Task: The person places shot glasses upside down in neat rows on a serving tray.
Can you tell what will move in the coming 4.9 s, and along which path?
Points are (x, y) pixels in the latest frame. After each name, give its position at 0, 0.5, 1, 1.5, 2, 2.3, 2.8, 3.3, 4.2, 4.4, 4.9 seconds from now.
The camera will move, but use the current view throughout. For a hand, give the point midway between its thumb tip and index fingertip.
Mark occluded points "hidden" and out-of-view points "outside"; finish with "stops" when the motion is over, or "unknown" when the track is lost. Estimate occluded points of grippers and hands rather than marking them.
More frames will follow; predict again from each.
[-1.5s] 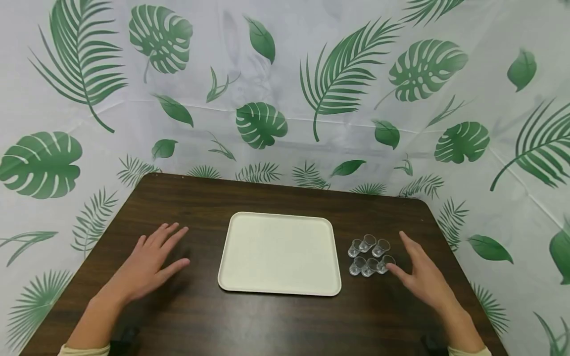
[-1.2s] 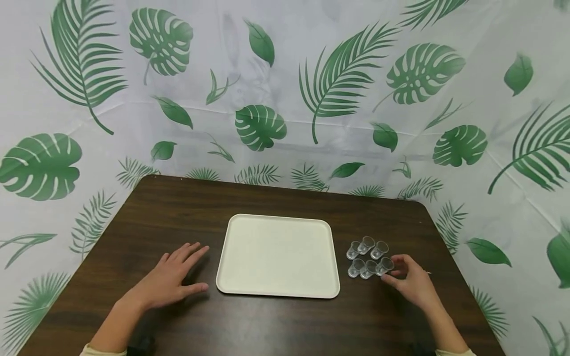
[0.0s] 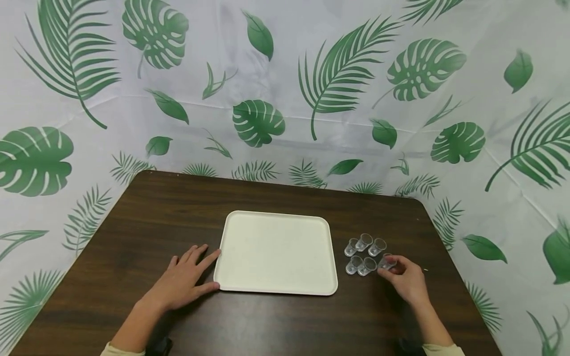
clear shot glass: (387, 262) (386, 240) (301, 231) (256, 230) (239, 229) stops
right hand: (384, 264) (386, 242) (307, 234) (255, 227) (238, 226) (239, 226) (240, 221) (262, 219) (395, 237) (385, 244) (376, 249)

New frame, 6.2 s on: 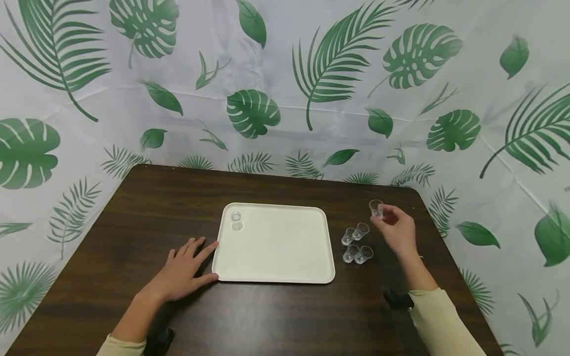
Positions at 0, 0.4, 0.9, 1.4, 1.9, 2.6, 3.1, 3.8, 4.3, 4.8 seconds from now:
clear shot glass: (377, 210) (325, 202) (283, 216) (263, 222) (255, 223) stops
right hand: (377, 213) (331, 204) (287, 216) (265, 219) (257, 218) (255, 219) (273, 208) (374, 209) (363, 233) (359, 232)

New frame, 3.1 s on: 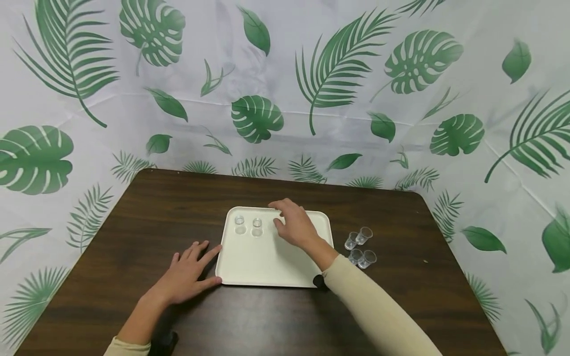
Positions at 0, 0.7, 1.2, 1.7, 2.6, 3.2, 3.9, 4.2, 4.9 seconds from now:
clear shot glass: (363, 235) (363, 235) (362, 235) (362, 235) (372, 230) (372, 215) (319, 214) (296, 224) (277, 230)
right hand: (276, 211) (378, 213) (366, 237) (362, 236) (371, 233) (374, 217) (322, 214) (298, 224) (279, 228)

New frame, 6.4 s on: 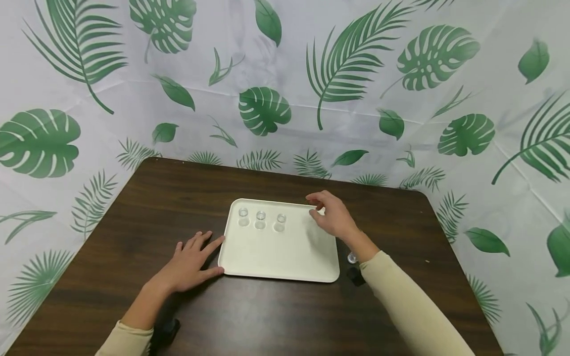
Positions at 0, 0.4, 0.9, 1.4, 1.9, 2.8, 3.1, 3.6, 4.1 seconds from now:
clear shot glass: (355, 237) (355, 237) (355, 238) (354, 238) (353, 235) (361, 208) (344, 204) (313, 220) (299, 225)
right hand: (311, 205) (356, 208) (363, 236) (355, 239) (355, 236) (362, 211) (347, 206) (315, 220) (302, 223)

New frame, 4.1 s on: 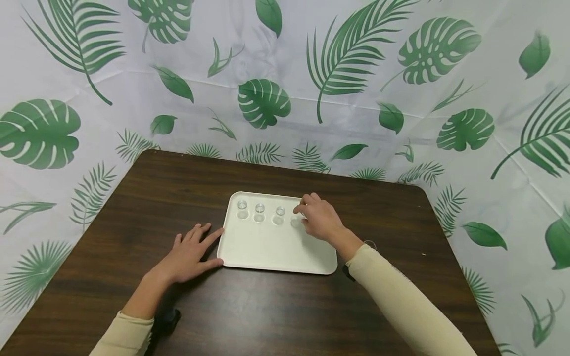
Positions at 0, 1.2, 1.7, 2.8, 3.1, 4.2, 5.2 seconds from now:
clear shot glass: (367, 248) (367, 248) (367, 248) (367, 248) (367, 249) (379, 231) (323, 221)
right hand: (301, 217) (296, 217) (306, 209) (377, 237) (369, 249) (376, 233) (329, 220)

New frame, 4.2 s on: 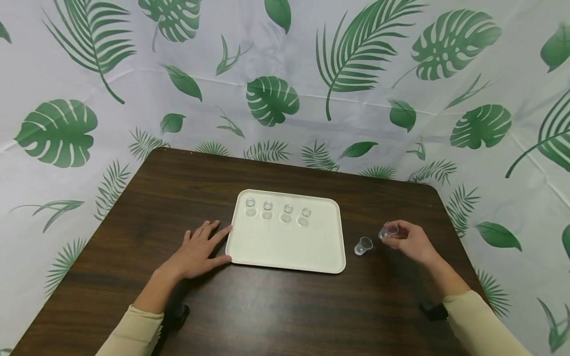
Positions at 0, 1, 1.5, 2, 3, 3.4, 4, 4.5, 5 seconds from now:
clear shot glass: (388, 231) (331, 220) (322, 219) stops
right hand: (386, 233) (337, 219) (325, 219) (322, 220) (323, 218) (341, 215) (371, 237) (363, 250) (363, 250)

